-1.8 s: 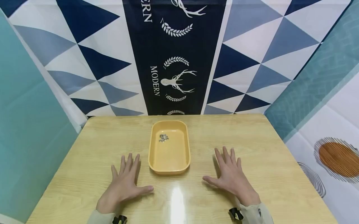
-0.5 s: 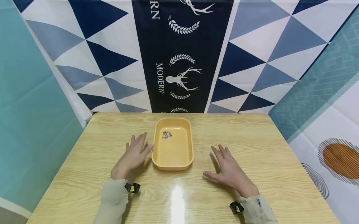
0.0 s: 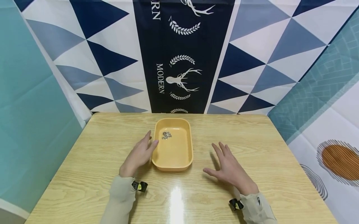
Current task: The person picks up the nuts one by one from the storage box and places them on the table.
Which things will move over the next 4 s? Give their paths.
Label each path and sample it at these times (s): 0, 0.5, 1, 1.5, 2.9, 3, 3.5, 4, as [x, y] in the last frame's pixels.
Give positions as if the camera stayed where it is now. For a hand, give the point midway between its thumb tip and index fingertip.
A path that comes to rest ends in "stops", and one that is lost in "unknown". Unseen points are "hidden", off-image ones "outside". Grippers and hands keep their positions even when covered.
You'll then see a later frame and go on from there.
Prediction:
left hand: [159, 135] [161, 138] [162, 143] stops
right hand: [214, 156] [213, 151] [213, 146] [210, 139] [189, 122] [187, 121] [179, 122] [176, 122]

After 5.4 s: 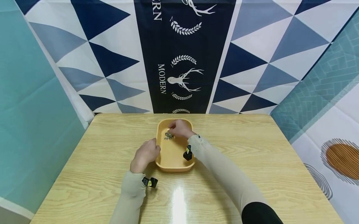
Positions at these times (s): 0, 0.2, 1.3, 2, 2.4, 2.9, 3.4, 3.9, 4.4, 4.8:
large silver metal nut: [167, 134] [167, 134] [166, 135] [165, 133] [164, 133] [166, 132] [171, 129] [176, 127] [178, 127] [179, 128]
right hand: [174, 131] [173, 131] [171, 134] [172, 136] [171, 133] [174, 132] [178, 129] [182, 126] [184, 127] [186, 128]

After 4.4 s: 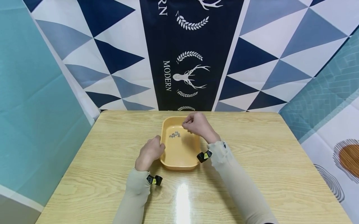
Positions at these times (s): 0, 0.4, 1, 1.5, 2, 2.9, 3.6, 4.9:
large silver metal nut: [183, 125] [185, 126] [188, 128] [193, 129] [198, 128] [205, 130] [207, 135] [210, 140]
right hand: [190, 125] [191, 127] [194, 128] [199, 129] [204, 128] [212, 131] [213, 135] [217, 141]

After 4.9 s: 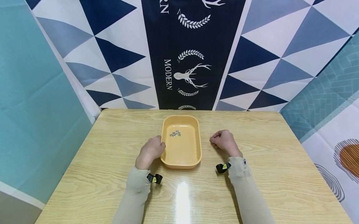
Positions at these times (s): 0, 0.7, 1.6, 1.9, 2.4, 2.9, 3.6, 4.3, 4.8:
right hand: [218, 140] [217, 139] [216, 139] [216, 138] [219, 136] [219, 132] [214, 125] [206, 119] [198, 116]

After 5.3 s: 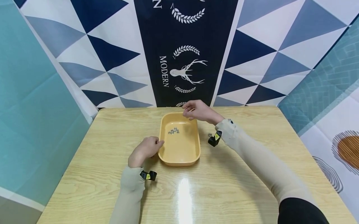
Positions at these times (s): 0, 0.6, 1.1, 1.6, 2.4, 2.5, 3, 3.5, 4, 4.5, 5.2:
right hand: [189, 112] [184, 115] [182, 118] [181, 120] [182, 127] [181, 127] [181, 129] [181, 128] [181, 129] [180, 129] [180, 122]

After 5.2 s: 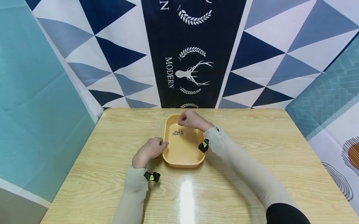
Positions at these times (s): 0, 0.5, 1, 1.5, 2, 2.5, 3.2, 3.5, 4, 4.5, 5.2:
small silver metal nut: [179, 123] [183, 121] [192, 120] [202, 121] [210, 127] [216, 133] [217, 136] stops
right hand: [185, 124] [190, 122] [199, 121] [209, 122] [217, 126] [223, 133] [224, 137] stops

